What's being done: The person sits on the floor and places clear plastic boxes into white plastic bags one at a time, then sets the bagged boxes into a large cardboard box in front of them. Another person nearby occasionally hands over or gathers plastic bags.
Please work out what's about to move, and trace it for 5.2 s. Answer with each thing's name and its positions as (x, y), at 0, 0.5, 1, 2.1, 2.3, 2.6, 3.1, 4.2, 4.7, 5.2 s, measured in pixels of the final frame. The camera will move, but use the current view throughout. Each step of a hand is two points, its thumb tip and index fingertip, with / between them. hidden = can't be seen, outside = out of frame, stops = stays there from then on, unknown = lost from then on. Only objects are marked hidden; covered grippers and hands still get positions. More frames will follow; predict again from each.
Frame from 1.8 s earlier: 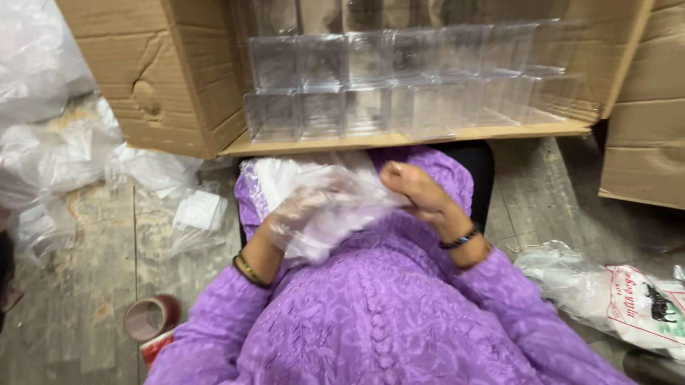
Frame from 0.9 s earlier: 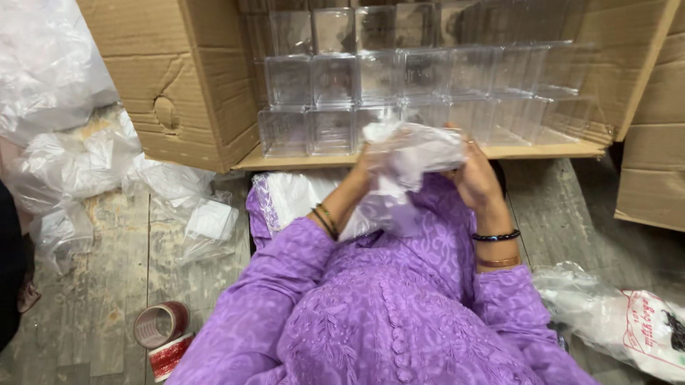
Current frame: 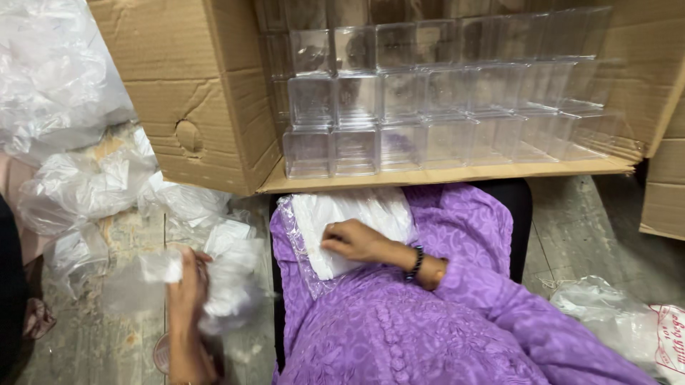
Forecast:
bunch of white plastic bags: (225, 291) (223, 247) (212, 204) (224, 158) (246, 160) (246, 216) (258, 229) (328, 281) (331, 268) (336, 265)
row of clear plastic boxes: (433, 94) (433, 94) (433, 94) (431, 88) (440, 76) (450, 128) (457, 154) (493, 174) stops
left hand: (187, 250)/(207, 260) (212, 195)/(219, 214) (238, 159)/(227, 157) (301, 105)/(278, 106) (292, 90)/(270, 80) (291, 155)/(258, 153) (317, 169)/(284, 158) (376, 250)/(357, 198) (357, 252)/(340, 194) (380, 269)/(363, 198)
right hand: (324, 245)/(325, 244) (373, 223)/(375, 217) (578, 87)/(621, 74) (544, 80)/(583, 43) (578, 65)/(631, 14) (598, 124)/(648, 79) (570, 146)/(635, 105) (381, 262)/(376, 202) (390, 261)/(400, 190) (394, 273)/(393, 202)

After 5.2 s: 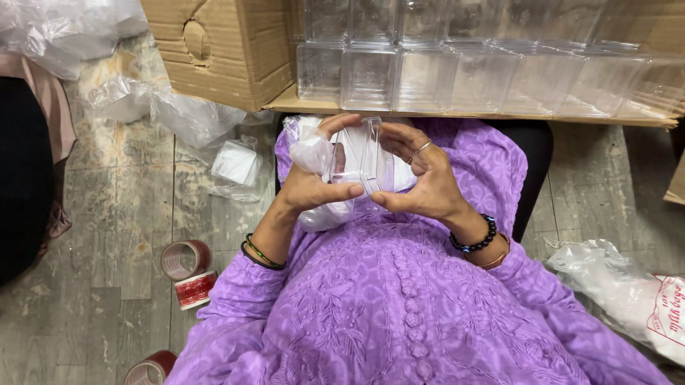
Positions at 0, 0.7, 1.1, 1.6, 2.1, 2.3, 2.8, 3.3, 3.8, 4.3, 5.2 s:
bunch of white plastic bags: (319, 182) (324, 178) (324, 215) (301, 183) (264, 149) (257, 149) (314, 130) (338, 164) (341, 168) (342, 177) (347, 172)
clear plastic box with lid: (362, 157) (365, 149) (361, 161) (343, 138) (334, 77) (328, 76) (324, 71) stops
left hand: (362, 190)/(354, 118) (367, 168)/(359, 115) (347, 126)/(366, 131) (334, 147)/(321, 130) (308, 87)/(304, 80) (315, 92)/(300, 99) (271, 85)/(279, 49) (337, 107)/(336, 94) (348, 130)/(343, 112) (352, 120)/(350, 124) (354, 120)/(339, 145)
right hand: (376, 198)/(384, 126) (365, 180)/(377, 136) (374, 195)/(371, 134) (348, 182)/(361, 121) (377, 115)/(369, 46) (381, 116)/(374, 49) (333, 154)/(339, 122) (347, 122)/(349, 114) (366, 117)/(364, 116) (363, 124)/(364, 128) (370, 124)/(367, 122)

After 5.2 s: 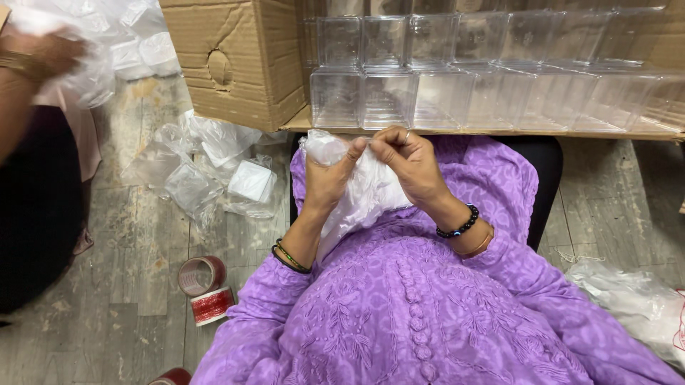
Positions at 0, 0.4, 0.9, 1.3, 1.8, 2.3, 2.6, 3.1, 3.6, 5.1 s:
bunch of white plastic bags: (359, 192) (355, 201) (299, 146) (283, 164) (300, 230) (274, 269) (269, 239) (299, 182) (352, 182) (337, 150)
clear plastic box with lid: (336, 99) (336, 99) (336, 104) (336, 106) (339, 192) (318, 213) (255, 180) (250, 171) stops
thin translucent plastic bag: hidden (371, 169) (315, 125) (308, 131) (330, 199) (311, 210) (256, 182) (251, 174) stops
left hand: (364, 142)/(350, 166) (361, 149)/(370, 152) (307, 91)/(302, 81) (321, 124)/(314, 112) (317, 170)/(319, 159) (301, 217)/(303, 203) (239, 172)/(251, 186) (267, 137)/(274, 118) (359, 136)/(353, 137) (349, 102)/(353, 97)
right hand: (380, 146)/(377, 143) (392, 131)/(387, 148) (362, 84)/(363, 76) (367, 84)/(370, 94) (349, 145)/(350, 151) (288, 150)/(294, 140) (322, 146)/(324, 137) (316, 166)/(316, 151) (387, 131)/(383, 127) (422, 98)/(427, 87)

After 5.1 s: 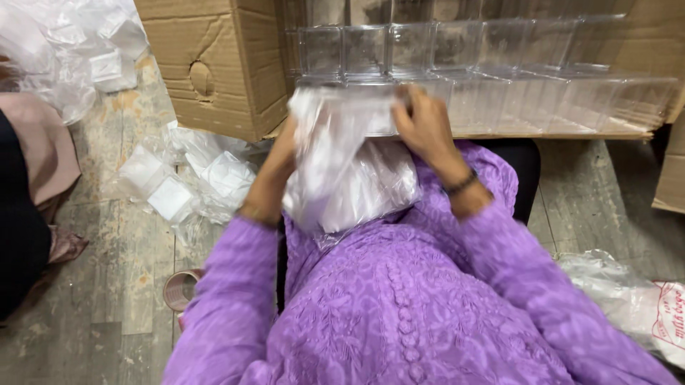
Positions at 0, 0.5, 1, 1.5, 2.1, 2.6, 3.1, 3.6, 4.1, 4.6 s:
bunch of white plastic bags: (316, 160) (304, 190) (325, 254) (226, 242) (286, 261) (230, 189) (220, 177) (330, 203) (375, 210) (375, 153)
clear box in thin plastic bag: (359, 110) (352, 150) (378, 200) (216, 183) (217, 190) (165, 145) (140, 143) (140, 143) (140, 143) hidden
heap of bagged clear boxes: (184, 173) (184, 173) (184, 173) (184, 173) (184, 173) (130, 141) (123, 149) stops
left hand: (326, 112)/(330, 107) (339, 140)/(346, 120) (352, 213)/(371, 204) (170, 167)/(192, 186) (279, 209)/(292, 219) (173, 131)/(195, 137) (170, 170)/(182, 150) (335, 162)/(321, 179) (376, 173)/(377, 182) (388, 98)/(392, 95)
right hand: (398, 107)/(402, 96) (394, 133)/(393, 141) (351, 164)/(350, 165) (256, 173)/(270, 176) (257, 147)/(261, 130) (185, 115)/(198, 119) (221, 183)/(228, 148) (360, 160)/(362, 161) (408, 160)/(406, 172) (451, 102)/(455, 95)

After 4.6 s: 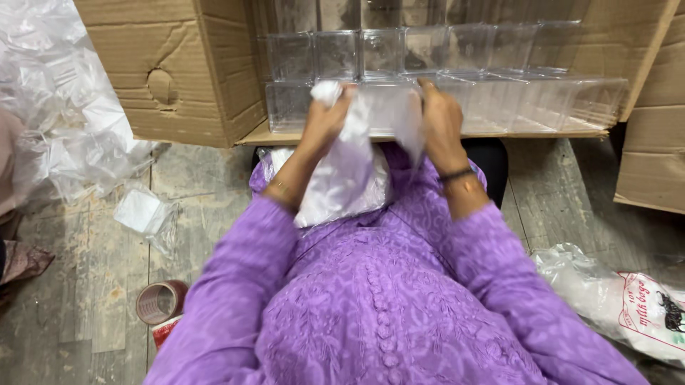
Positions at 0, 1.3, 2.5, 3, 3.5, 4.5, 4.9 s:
bunch of white plastic bags: (342, 150) (214, 272) (244, 196) (479, 256) (488, 269) (310, 199) (305, 208)
clear box in thin plastic bag: (385, 109) (193, 200) hidden (198, 175) stops
clear plastic box with lid: hidden hidden (431, 45) (387, 117) (390, 112) (347, 145) (342, 159)
left hand: (352, 94)/(356, 92) (180, 189)/(200, 203) (261, 167)/(266, 164) outside outside (331, 179)/(321, 112) (349, 193)/(333, 123)
right hand: (411, 97)/(415, 90) (382, 158)/(383, 159) (423, 80)/(437, 20) (378, 147)/(372, 99) (390, 143)/(381, 97) (350, 187)/(365, 120) (349, 199)/(361, 131)

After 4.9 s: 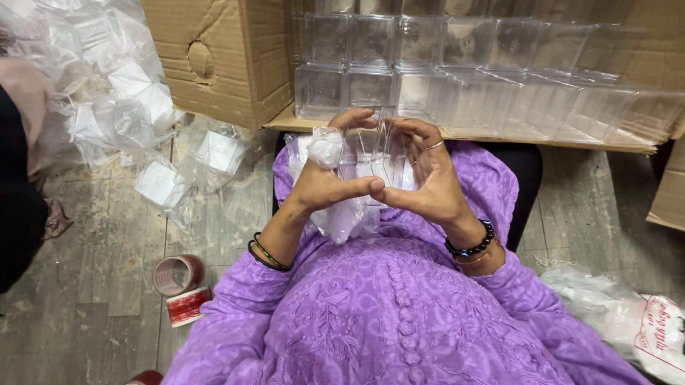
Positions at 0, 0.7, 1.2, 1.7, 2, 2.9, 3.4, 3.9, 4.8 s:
bunch of white plastic bags: (332, 198) (327, 197) (329, 191) (333, 203) (326, 221) (296, 200) (270, 138) (285, 134) (332, 205)
clear plastic box with lid: (375, 152) (374, 161) (372, 159) (368, 147) (361, 146) (418, 102) stops
clear plastic box with lid: hidden hidden hidden hidden hidden hidden outside outside (354, 170)
left hand: (378, 187)/(368, 112) (375, 198)/(368, 117) (373, 195)/(365, 113) (376, 176)/(366, 108) (352, 122)/(372, 118) (316, 159)/(313, 159) (289, 118)/(287, 122) (305, 105)/(293, 82) (361, 196)/(349, 123)
right hand: (377, 193)/(398, 124) (377, 207)/(397, 134) (376, 205)/(394, 133) (374, 190)/(389, 122) (376, 191)/(377, 118) (412, 146)/(407, 106) outside unknown

